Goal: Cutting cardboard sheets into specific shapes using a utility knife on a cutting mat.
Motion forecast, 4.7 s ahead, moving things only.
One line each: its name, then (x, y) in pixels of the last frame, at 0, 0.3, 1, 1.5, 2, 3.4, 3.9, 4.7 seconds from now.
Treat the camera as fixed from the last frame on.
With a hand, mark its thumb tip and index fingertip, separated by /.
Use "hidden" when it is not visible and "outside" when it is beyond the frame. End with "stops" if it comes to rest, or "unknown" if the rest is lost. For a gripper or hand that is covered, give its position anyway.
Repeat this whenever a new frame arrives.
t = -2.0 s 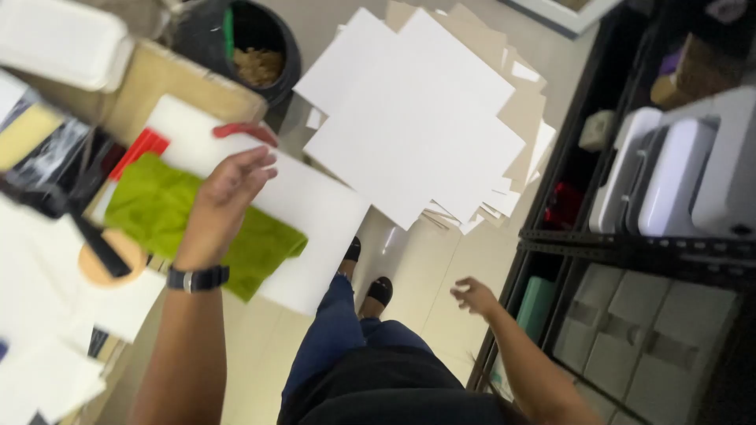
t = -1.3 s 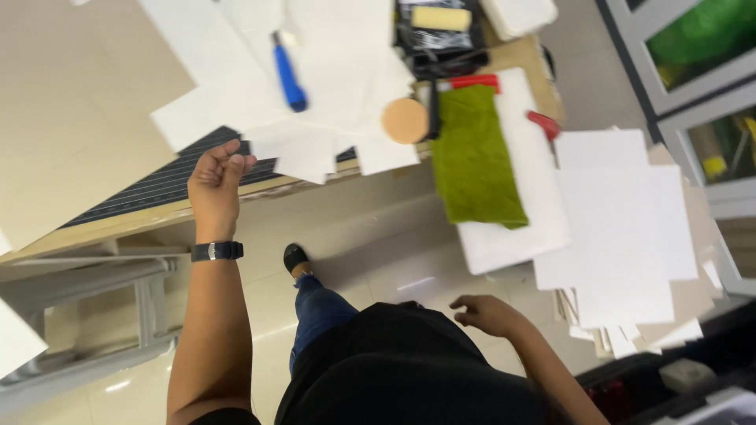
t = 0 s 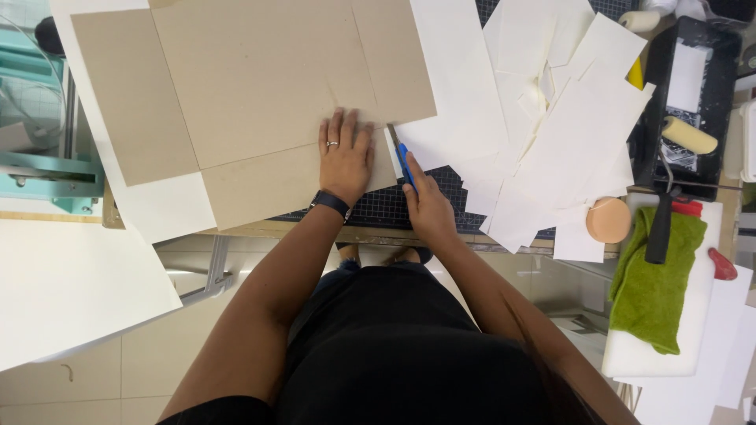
blue utility knife: (404, 161) (400, 165) (397, 164) (405, 188) (416, 218) (429, 215) (326, 228) (276, 200)
cross-shaped cardboard with white paper backing: (262, 73) (265, 76) (269, 79) (271, 90) (270, 94) (305, 114) (284, 111) (245, 107)
left hand: (371, 143)/(370, 126) (371, 145)/(370, 127) (373, 143)/(370, 126) (374, 138)/(370, 126) (373, 139)/(371, 125) (327, 203)/(311, 191) (268, 201)/(263, 178) (239, 160)/(237, 140)
right hand: (408, 186)/(411, 155) (406, 192)/(408, 160) (400, 190)/(400, 157) (408, 216)/(408, 181) (416, 245)/(417, 210) (428, 237)/(428, 201) (328, 253)/(326, 217) (272, 225)/(277, 191)

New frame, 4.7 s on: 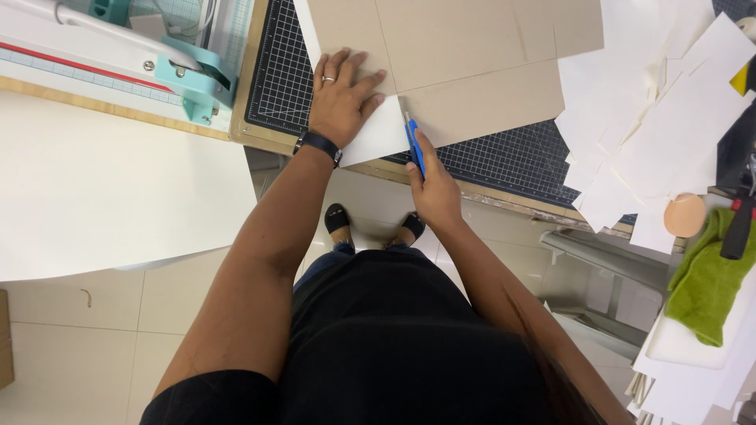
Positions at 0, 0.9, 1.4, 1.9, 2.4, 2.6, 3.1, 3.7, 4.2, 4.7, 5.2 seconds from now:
blue utility knife: (415, 142) (412, 139) (416, 167) (422, 183) (424, 163) (418, 161) (414, 156) (418, 164) (423, 181) (464, 178) (525, 128)
cross-shaped cardboard with white paper backing: (451, 35) (451, 45) (454, 53) (454, 54) (455, 58) (457, 61) (456, 65) (458, 63) (457, 65) (447, 39) outside
left hand: (382, 96)/(382, 76) (381, 93)/(381, 77) (380, 93)/(381, 77) (381, 92)/(382, 77) (383, 95)/(380, 76) (383, 94)/(381, 77) (382, 94)/(380, 76) (382, 95)/(381, 77) (383, 94)/(381, 77) (374, 83)/(373, 70) outside
right hand: (411, 165)/(419, 132) (414, 167)/(416, 132) (420, 195)/(421, 160) (425, 214)/(428, 178) (422, 185)/(428, 152) (418, 184)/(423, 150) (416, 182)/(418, 147) (424, 191)/(423, 156) (427, 208)/(428, 174) (454, 202)/(482, 152) (509, 119)/(513, 123)

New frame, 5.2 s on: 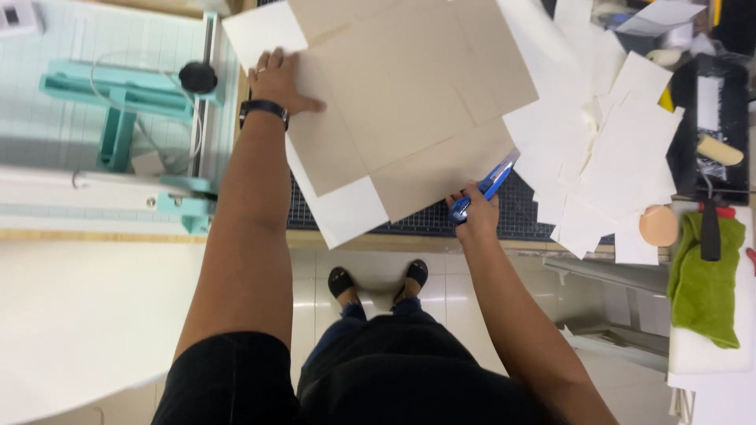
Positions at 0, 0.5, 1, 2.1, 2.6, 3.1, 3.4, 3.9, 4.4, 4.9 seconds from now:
blue utility knife: (487, 187) (511, 199) (567, 205) (554, 143) (558, 138) (555, 22) (495, 138) (481, 154) (478, 152) (481, 160)
cross-shaped cardboard with white paper backing: (392, 85) (396, 119) (397, 101) (424, 153) (418, 139) (379, 44) (376, 62) (380, 73) (380, 81) (380, 92)
left hand: (323, 109)/(292, 53) (317, 168)/(291, 116) (328, 208)/(290, 165) (349, 21)/(316, 5) outside outside (447, 158)/(450, 132) (459, 161)/(454, 139) stops
right hand: (470, 182)/(475, 184) (466, 199)/(499, 194) (512, 207)/(553, 177) (526, 167)/(541, 145) (534, 150)/(541, 132) (525, 42)/(539, 26) (487, 147)/(501, 119) (479, 168)/(483, 138) (479, 169)/(478, 140) (484, 179)/(480, 153)

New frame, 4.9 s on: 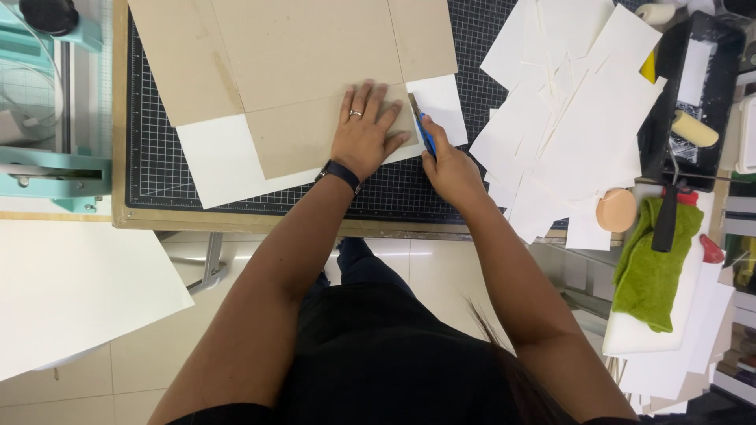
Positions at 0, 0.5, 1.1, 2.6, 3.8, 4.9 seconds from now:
blue utility knife: (424, 132) (433, 156) (442, 200) (319, 174) (316, 165) (340, 220)
cross-shaped cardboard with white paper backing: (307, 35) (311, 45) (311, 49) (334, 60) (341, 76) (349, 90)
left hand: (408, 135)/(399, 105) (410, 134)/(400, 104) (409, 134)/(401, 104) (281, 137)/(279, 121) stops
right hand: (427, 156)/(424, 123) (434, 176)/(433, 142) (443, 221)/(444, 185) (319, 192)/(317, 155) (322, 189)/(316, 153) (348, 247)/(343, 209)

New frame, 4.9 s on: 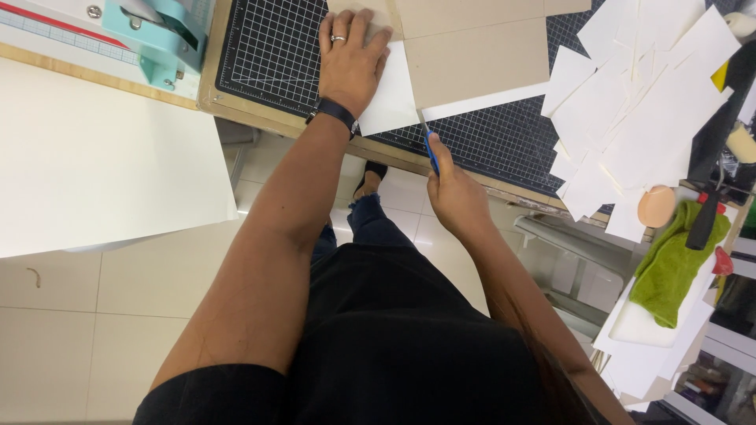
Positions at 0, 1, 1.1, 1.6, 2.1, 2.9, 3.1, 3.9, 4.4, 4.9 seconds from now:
blue utility knife: (430, 146) (534, 98) (534, 100) (588, 82) (652, 3) outside outside outside outside outside
cross-shaped cardboard with white paper backing: (470, 14) outside outside outside outside outside outside outside outside outside
left hand: (383, 48)/(386, 33) outside outside (363, 77)/(350, 81) (481, 121)/(465, 131) outside outside outside stops
right hand: (433, 175)/(435, 136) (521, 89)/(522, 93) (525, 91)/(523, 95) (579, 70)/(582, 78) (630, 11)/(641, 11) outside outside outside outside outside

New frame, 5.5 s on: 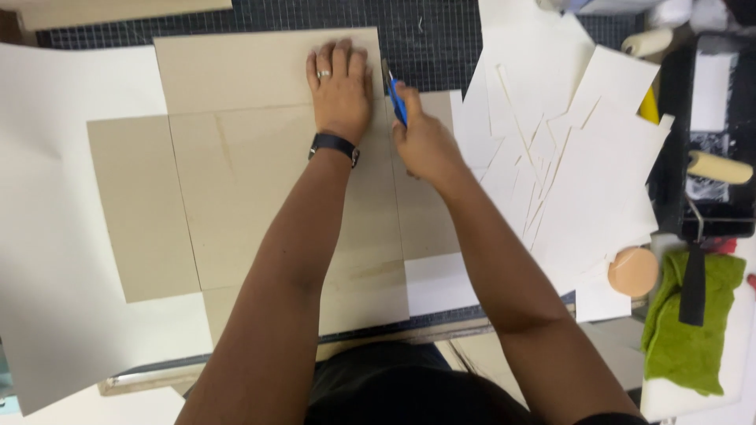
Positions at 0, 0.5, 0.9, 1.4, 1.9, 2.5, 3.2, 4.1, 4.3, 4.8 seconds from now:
blue utility knife: (397, 99) (406, 95) (400, 77) (399, 87) (401, 96) (401, 106) (398, 75) (395, 102) (404, 108) (403, 90)
right hand: (398, 120)/(399, 85) (404, 115)/(405, 82) (397, 94)/(402, 58) (399, 110)/(400, 75) (401, 123)/(403, 84) (401, 131)/(403, 95) (396, 97)/(401, 61) (397, 125)/(399, 88) (403, 126)/(405, 91) (405, 112)/(414, 75)

